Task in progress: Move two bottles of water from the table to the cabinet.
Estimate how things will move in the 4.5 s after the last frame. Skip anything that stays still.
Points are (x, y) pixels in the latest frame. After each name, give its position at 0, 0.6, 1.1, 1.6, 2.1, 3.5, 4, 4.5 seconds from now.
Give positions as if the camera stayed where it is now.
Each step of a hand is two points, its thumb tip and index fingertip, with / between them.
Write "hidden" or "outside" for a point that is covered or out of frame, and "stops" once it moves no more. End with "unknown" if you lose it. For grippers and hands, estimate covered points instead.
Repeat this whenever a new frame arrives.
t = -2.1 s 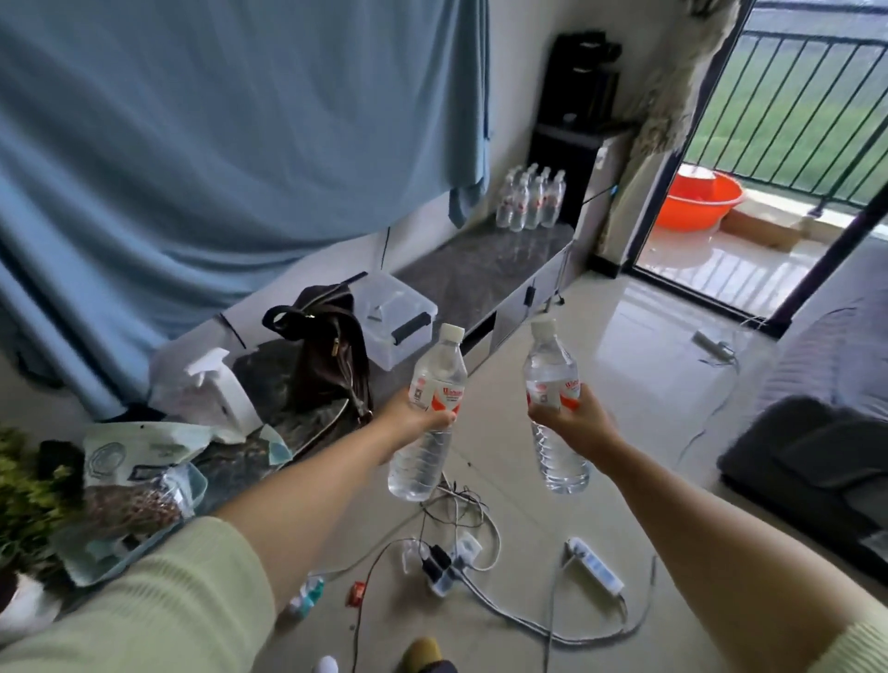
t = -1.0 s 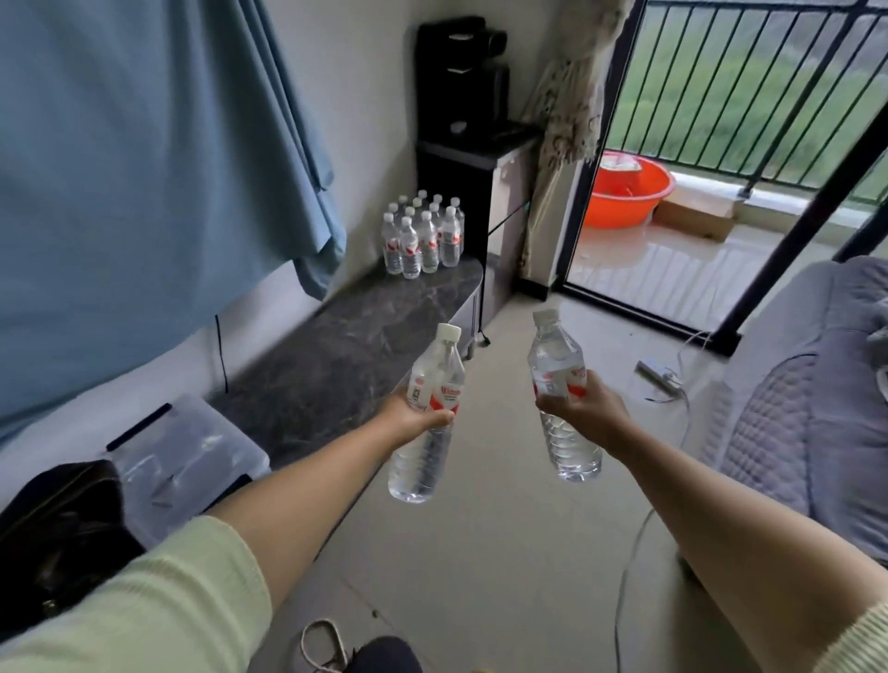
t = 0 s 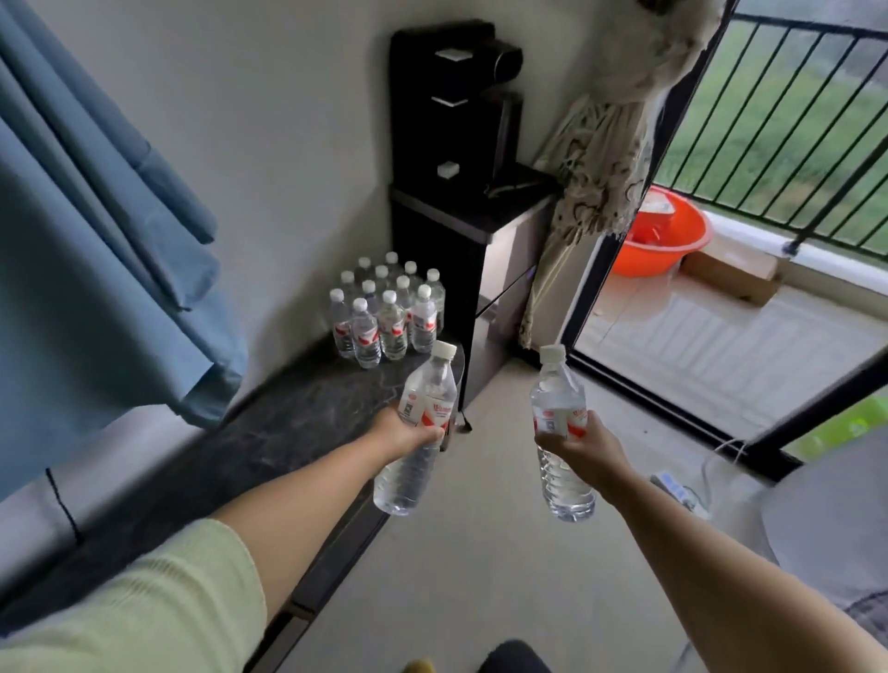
clear water bottle with red label: (416, 429) (428, 346) (417, 330) (419, 337) (423, 321) (423, 321) hidden hidden
clear water bottle with red label: (562, 434) (492, 320) (454, 311) (454, 317) (452, 307) (452, 307) hidden hidden
left hand: (444, 433)/(429, 419) (447, 347)/(429, 353) (431, 331)/(409, 327) (432, 344)/(409, 331) (424, 308)/(390, 303) (333, 160)/(309, 162) (288, 321)/(246, 339) outside
right hand: (535, 439)/(552, 424) (482, 330)/(490, 319) (441, 322)/(450, 310) (441, 331)/(451, 317) (448, 296)/(463, 275) (374, 145)/(365, 138) (301, 258)/(270, 254) (272, 588)/(198, 607)

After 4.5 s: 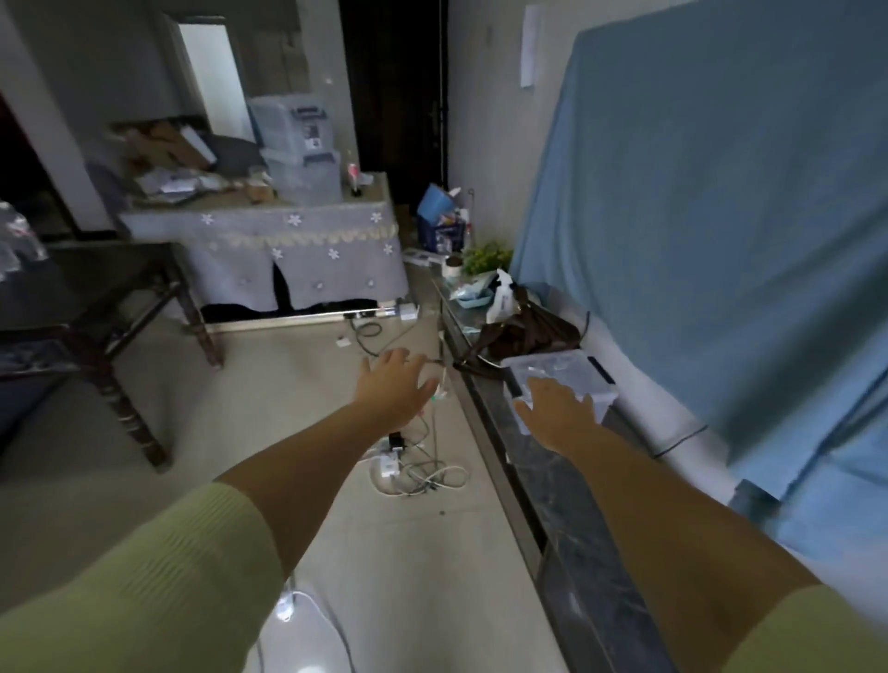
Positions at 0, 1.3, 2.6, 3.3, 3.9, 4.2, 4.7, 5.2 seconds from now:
clear water bottle with red label: hidden outside outside outside outside outside outside (8, 247)
left hand: (436, 376)/(424, 358) (252, 294)/(235, 292) (138, 230)/(122, 232) (72, 235)/(54, 240) (10, 246)/outside outside outside (6, 255)/outside
right hand: (517, 399)/(529, 384) (296, 281)/(299, 275) (174, 222)/(177, 222) (115, 223)/(118, 224) (49, 235)/(48, 235) (15, 242)/(9, 236) outside (9, 255)/(2, 250)

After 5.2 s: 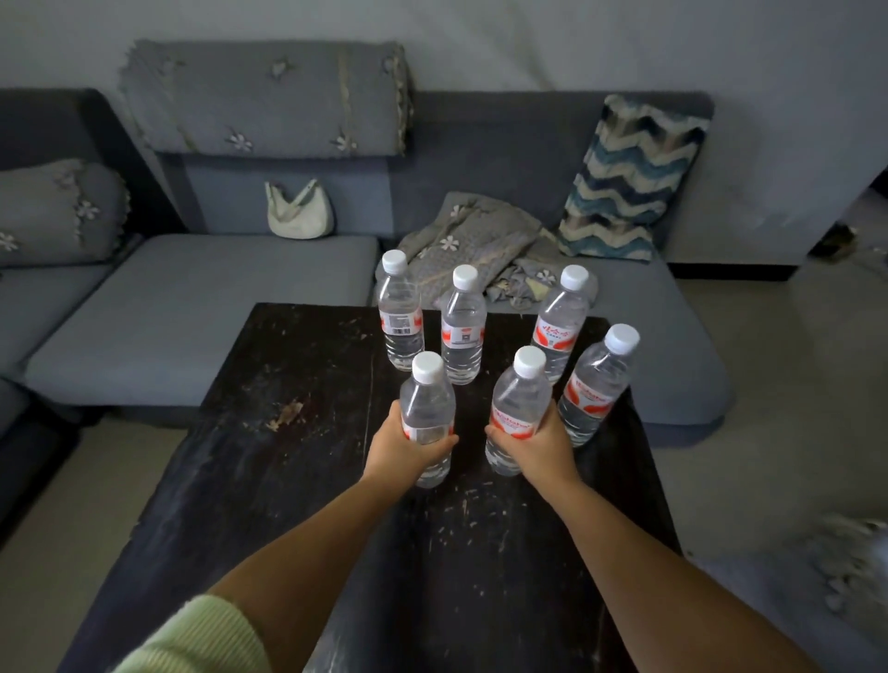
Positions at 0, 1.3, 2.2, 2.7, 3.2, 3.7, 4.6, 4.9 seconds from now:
clear water bottle with red label: (427, 419) outside hidden hidden hidden hidden hidden hidden
clear water bottle with red label: (518, 411) outside hidden hidden hidden hidden hidden hidden
left hand: (456, 440)/(424, 403) outside unknown
right hand: (484, 429)/(518, 394) outside unknown

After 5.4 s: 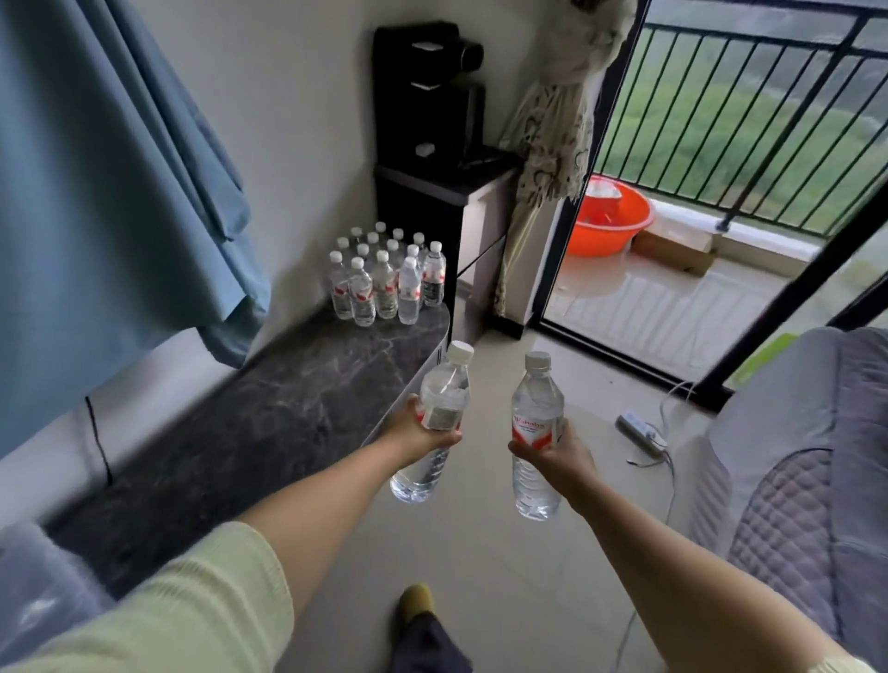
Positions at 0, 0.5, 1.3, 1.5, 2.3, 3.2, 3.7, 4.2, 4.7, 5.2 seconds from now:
clear water bottle with red label: (433, 422) (405, 318) (389, 285) (392, 298) (392, 299) (392, 299) (392, 299) hidden hidden hidden
clear water bottle with red label: (537, 436) (487, 311) (439, 276) (437, 288) (433, 288) (433, 288) (433, 288) hidden hidden hidden
left hand: (462, 437)/(440, 415) (424, 332)/(405, 317) (405, 293)/(387, 284) (407, 301)/(383, 297) (400, 287)/(368, 284) (334, 142)/(312, 141) (304, 207)/(273, 211) (289, 396)/(246, 442) outside unknown
right hand: (507, 445)/(533, 427) (465, 314)/(485, 309) (426, 281)/(437, 274) (426, 295)/(436, 282) (427, 277)/(442, 269) (375, 147)/(372, 138) (331, 175)/(315, 174) (286, 323)/(243, 331) outside outside

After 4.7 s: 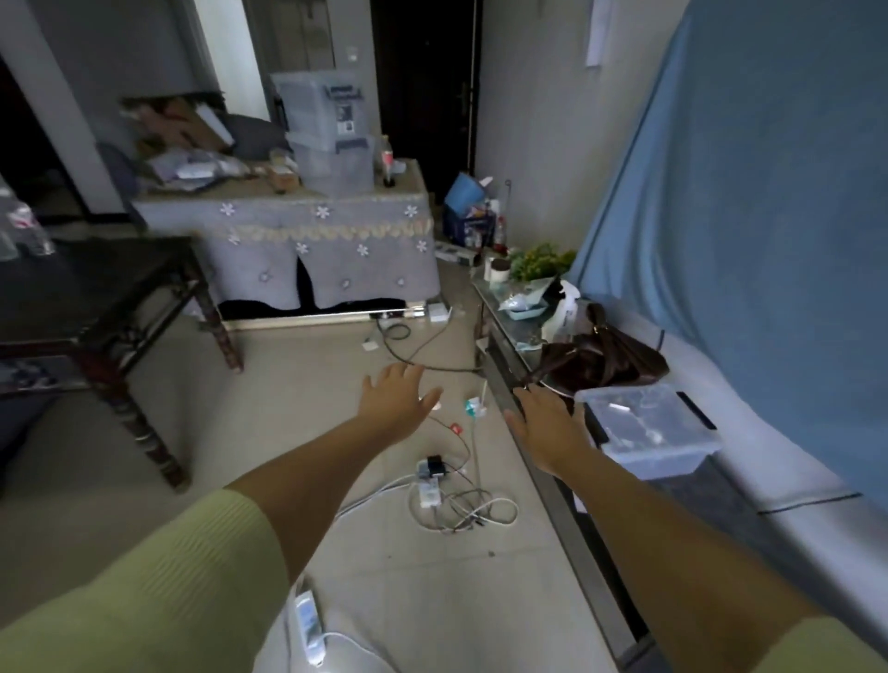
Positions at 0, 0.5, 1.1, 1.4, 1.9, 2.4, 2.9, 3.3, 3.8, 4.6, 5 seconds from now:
left hand: (435, 387)/(418, 367) (348, 341)/(329, 331) (309, 302)/(287, 301) (259, 282)/(239, 283) (185, 254)/(166, 256) (150, 224)/(132, 228) (117, 219)/(98, 223) (21, 229)/outside outside outside outside
right hand: (506, 409)/(513, 391) (401, 347)/(403, 331) (346, 298)/(342, 290) (297, 280)/(294, 272) (214, 254)/(213, 249) (169, 218)/(165, 216) (140, 217)/(137, 216) (58, 221)/(55, 220) outside outside outside

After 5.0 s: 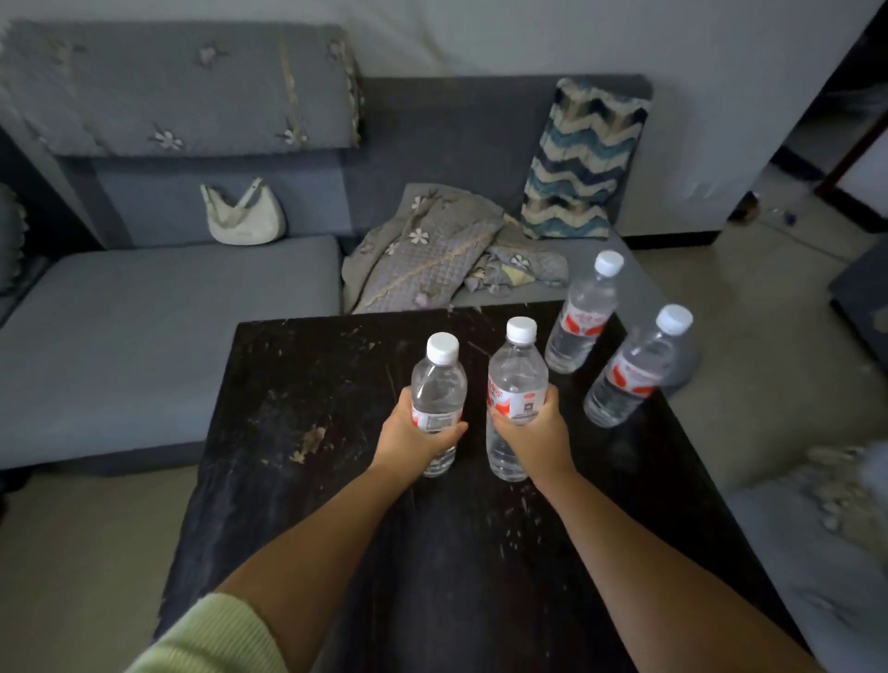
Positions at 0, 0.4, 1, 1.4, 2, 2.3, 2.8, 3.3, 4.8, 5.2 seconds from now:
clear water bottle with red label: (437, 404) (447, 554) outside hidden hidden hidden hidden hidden hidden hidden
clear water bottle with red label: (515, 400) (553, 571) outside hidden hidden hidden hidden hidden hidden hidden
left hand: (465, 431)/(436, 396) (474, 593)/(444, 536) outside unknown
right hand: (486, 413)/(522, 383) (518, 571)/(566, 548) outside unknown

